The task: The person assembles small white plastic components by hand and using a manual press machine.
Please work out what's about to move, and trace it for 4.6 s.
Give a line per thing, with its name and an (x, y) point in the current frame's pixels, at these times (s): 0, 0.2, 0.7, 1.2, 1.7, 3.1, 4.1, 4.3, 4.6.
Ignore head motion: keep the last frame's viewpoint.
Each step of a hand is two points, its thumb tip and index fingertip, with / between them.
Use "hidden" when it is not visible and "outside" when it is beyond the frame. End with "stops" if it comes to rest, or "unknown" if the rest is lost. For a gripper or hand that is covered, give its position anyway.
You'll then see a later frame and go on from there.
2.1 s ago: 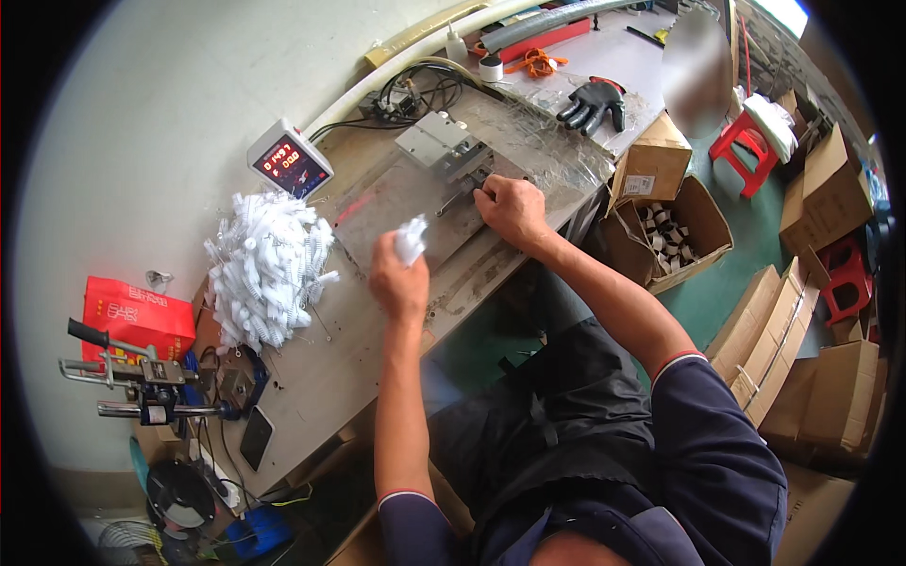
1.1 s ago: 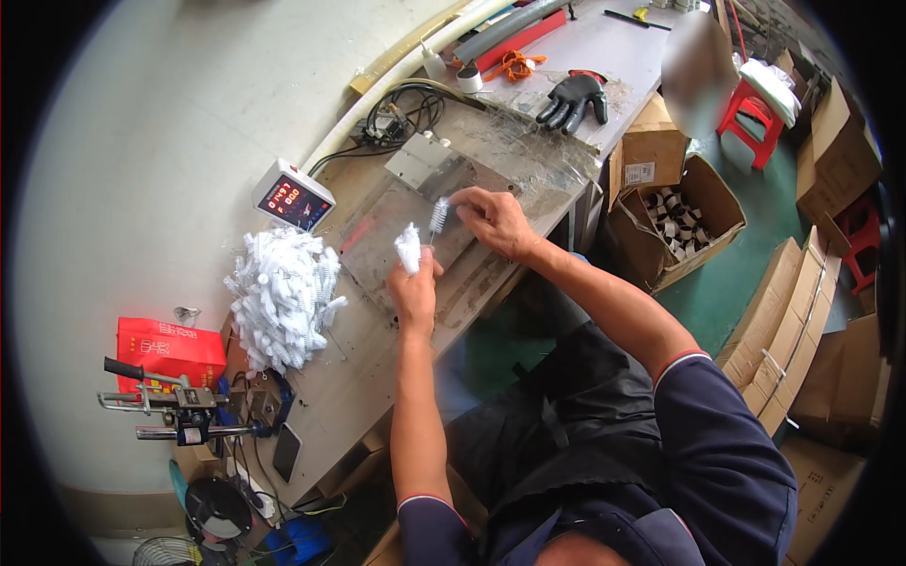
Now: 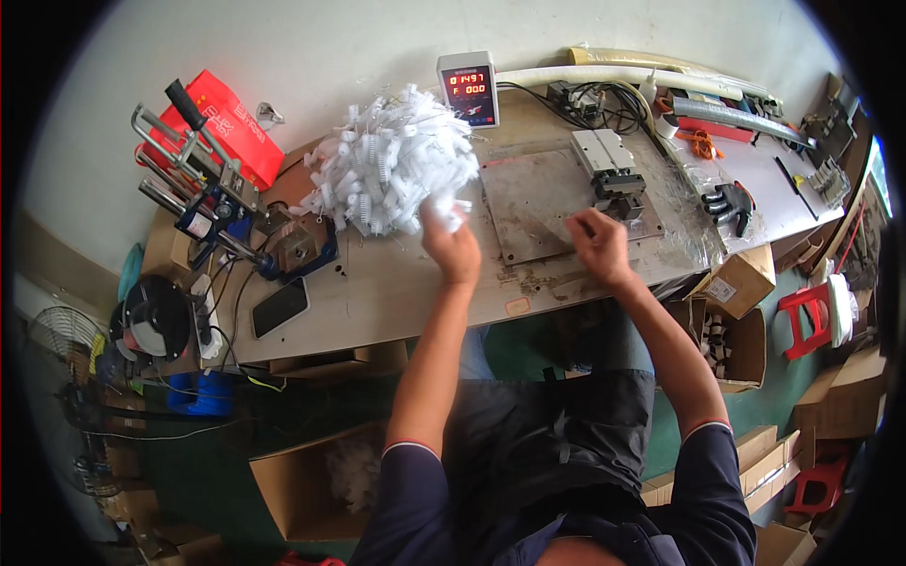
bunch of small white brushes: (447, 211) (417, 220) (440, 208) (442, 214) (444, 210) (454, 211) (477, 209) (540, 213) (592, 215)
small white wire-stem brush: hidden hidden (528, 209) (530, 227) (507, 209) (621, 209) (608, 208) stops
left hand: (457, 201)/(451, 192) (423, 204)/(417, 200) (442, 203)/(429, 194) (445, 207)/(438, 201) (447, 209)/(442, 201) (461, 204)/(457, 202) (480, 210)/(473, 199) (534, 216)/(532, 206) (577, 214)/(580, 198)
right hand: (568, 220)/(571, 222) (484, 213)/(492, 202) (518, 210)/(520, 199) (545, 233)/(550, 211) (525, 216)/(530, 214) (626, 224)/(629, 229) (616, 215)/(621, 226) stops

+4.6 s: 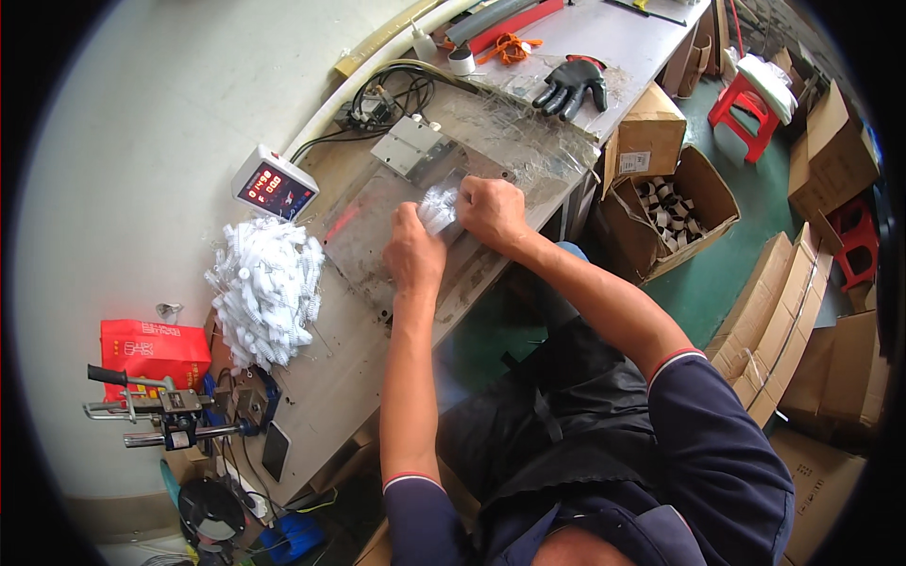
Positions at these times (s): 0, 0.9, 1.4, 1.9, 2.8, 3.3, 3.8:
bunch of small white brushes: (436, 211) (420, 240) (474, 215) (315, 326) (311, 327) (312, 321) (340, 301)
small white wire-stem brush: (452, 195) (437, 218) hidden hidden hidden hidden hidden
small white wire-stem brush: hidden hidden hidden hidden (326, 257) (390, 227) (395, 227)
left hand: (423, 221)/(413, 207) (418, 243)/(421, 242) (456, 232)/(449, 216) (311, 323)/(293, 321) (306, 319)/(290, 322) (310, 316)/(298, 313) (338, 298)/(323, 290)
right hand: (457, 195)/(468, 199) (448, 203)/(447, 199) (473, 212)/(455, 199) (437, 224)/(439, 216) (340, 266)/(349, 268) (416, 237)/(429, 228) (411, 235)/(423, 230)

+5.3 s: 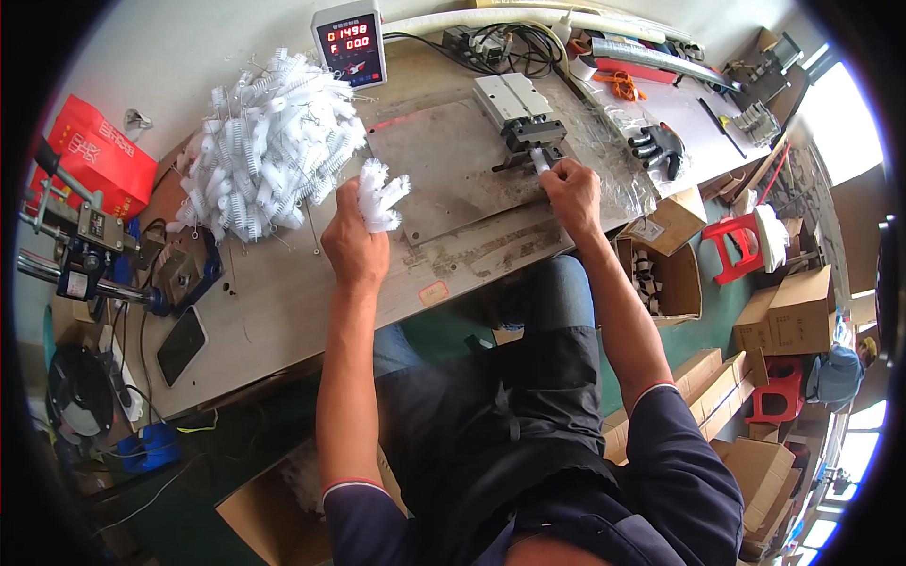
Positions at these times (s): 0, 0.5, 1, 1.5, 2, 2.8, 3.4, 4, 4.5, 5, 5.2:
bunch of small white brushes: (379, 195) (359, 193) (435, 187) (518, 183) (456, 178) (442, 259) (334, 384) hidden hidden hidden hidden
small white wire-stem brush: (539, 160) (542, 163) (532, 163) (522, 169) (512, 176) (494, 249) hidden hidden hidden hidden hidden
left hand: (374, 194)/(364, 178) (353, 195)/(342, 180) (430, 182)/(421, 168) (501, 180)/(504, 163) (487, 196)/(482, 196) (479, 273)/(481, 274) (365, 383)/(369, 381) (314, 497)/(303, 500) (319, 433)/(314, 427) (351, 401)/(346, 394) (406, 371)/(407, 363)
right hand: (548, 176)/(550, 181) (543, 171)/(546, 177) (538, 166)/(542, 178) (533, 172)/(539, 174) (543, 167)/(537, 169) (504, 250)/(497, 243) (422, 302)/(419, 299) (481, 288)/(481, 285) (585, 315)/(589, 312) (580, 312)/(582, 304) (576, 324)/(580, 324)

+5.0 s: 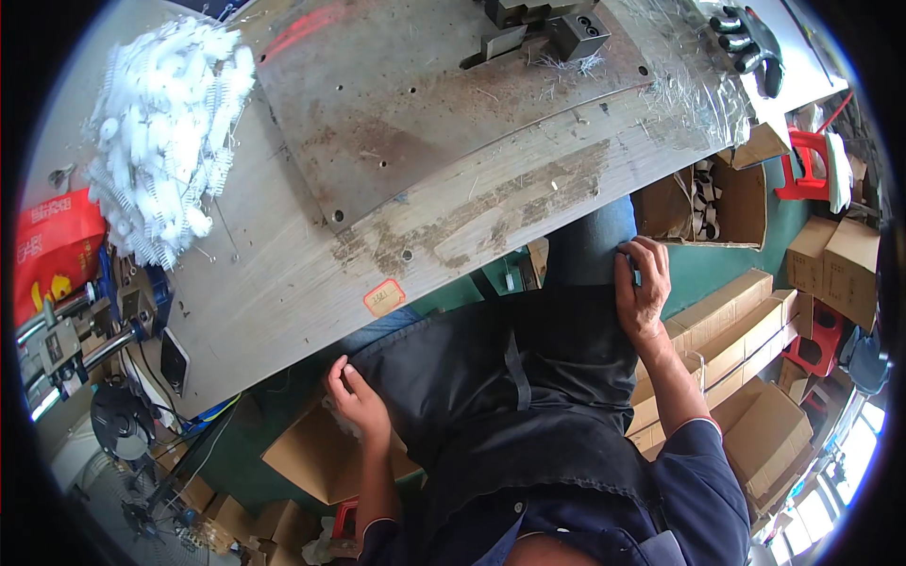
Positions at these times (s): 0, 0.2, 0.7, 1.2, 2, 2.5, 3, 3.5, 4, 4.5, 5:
small white wire-stem brush: (523, 254) (523, 254) (523, 254) (523, 254) (523, 254) (523, 254) (523, 254) (523, 254) (523, 254) (522, 250) (537, 239)
small white wire-stem brush: hidden hidden hidden hidden hidden hidden (526, 281) (526, 281) (520, 262) (512, 255) (525, 239)
left hand: (348, 367)/(343, 359) (382, 366)/(381, 360) (497, 304)/(507, 291) (507, 272)/(515, 262) (515, 267)/(525, 264) (501, 292)/(507, 284) (491, 276)/(494, 277) (492, 267)/(480, 268) (479, 244)/(478, 247) (477, 241)/(472, 237) (504, 203)/(507, 191)
right hand: (622, 256)/(626, 249) (616, 268)/(620, 270) (568, 300)/(570, 300) (558, 299)/(558, 287) (582, 307)/(578, 302) (591, 349)/(580, 347) (678, 348)/(663, 342) (678, 305)/(699, 286) (682, 306)/(703, 286) (680, 302)/(700, 287) (669, 276)/(679, 269)

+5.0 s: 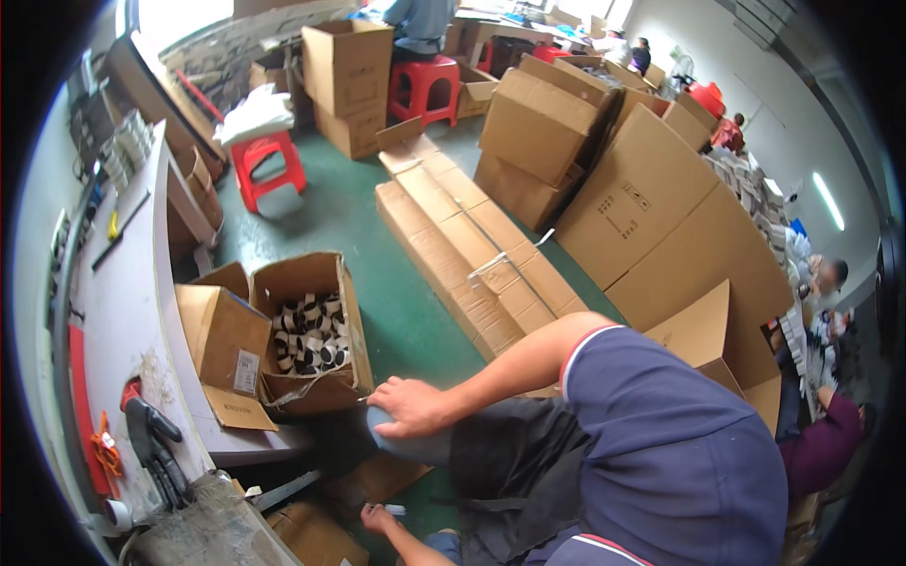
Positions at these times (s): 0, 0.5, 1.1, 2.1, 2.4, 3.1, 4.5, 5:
small white wire-stem brush: (394, 508) (425, 542) outside outside outside outside outside outside
small white wire-stem brush: (398, 512) (429, 544) outside outside outside outside hidden hidden
left hand: (376, 506)/(366, 503) (374, 526)/(368, 525) (473, 565)/(472, 558) outside outside outside outside unknown
right hand: (380, 432)/(374, 405) (388, 493)/(385, 488) (434, 561)/(441, 565) (504, 554)/(499, 554) (502, 549)/(492, 552) (493, 556)/(498, 556) outside outside

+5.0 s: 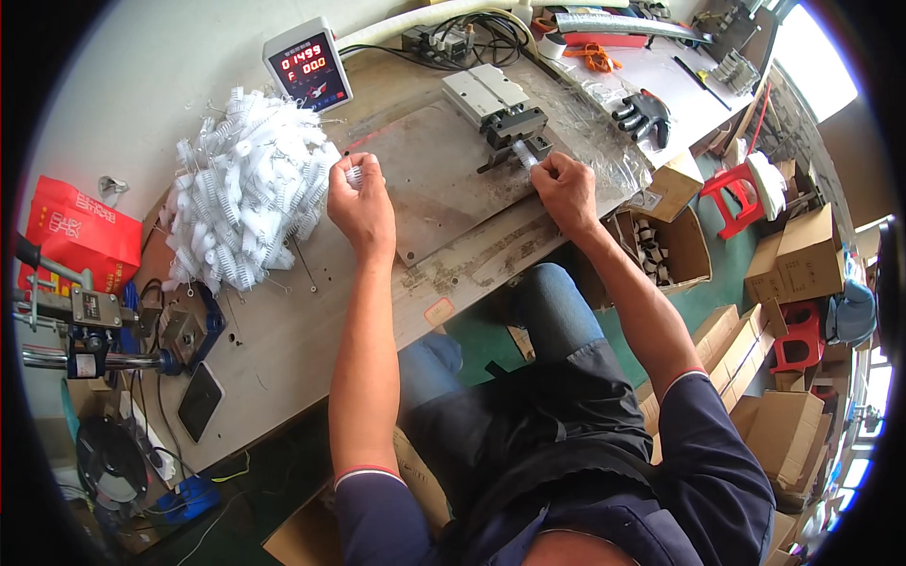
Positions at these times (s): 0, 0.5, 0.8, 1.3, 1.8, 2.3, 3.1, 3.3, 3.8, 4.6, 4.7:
small white wire-stem brush: (524, 154) (521, 157) (524, 154) (527, 156) (525, 156) (519, 157) (510, 159) (494, 161) (500, 165) (511, 154) (510, 154)
small white wire-stem brush: (354, 175) (352, 176) (357, 175) (365, 177) (358, 177) (347, 186) (469, 182) (455, 200) (463, 204) (479, 186) (478, 185)
left hand: (372, 157)/(369, 161) (371, 158)/(368, 162) (373, 158)/(370, 162) (381, 159)/(376, 163) (377, 159)/(374, 163) (365, 167)/(360, 170) (480, 181)/(472, 174) (464, 189)/(462, 183) (472, 194)/(467, 192) (487, 183)/(477, 182) (487, 183)/(476, 182)
right hand: (538, 170)/(540, 175) (534, 173)/(539, 178) (536, 170)/(542, 177) (540, 172)/(546, 180) (538, 171)/(542, 177) (525, 166)/(531, 174) (528, 164)/(528, 174) (528, 164)/(527, 171) stops

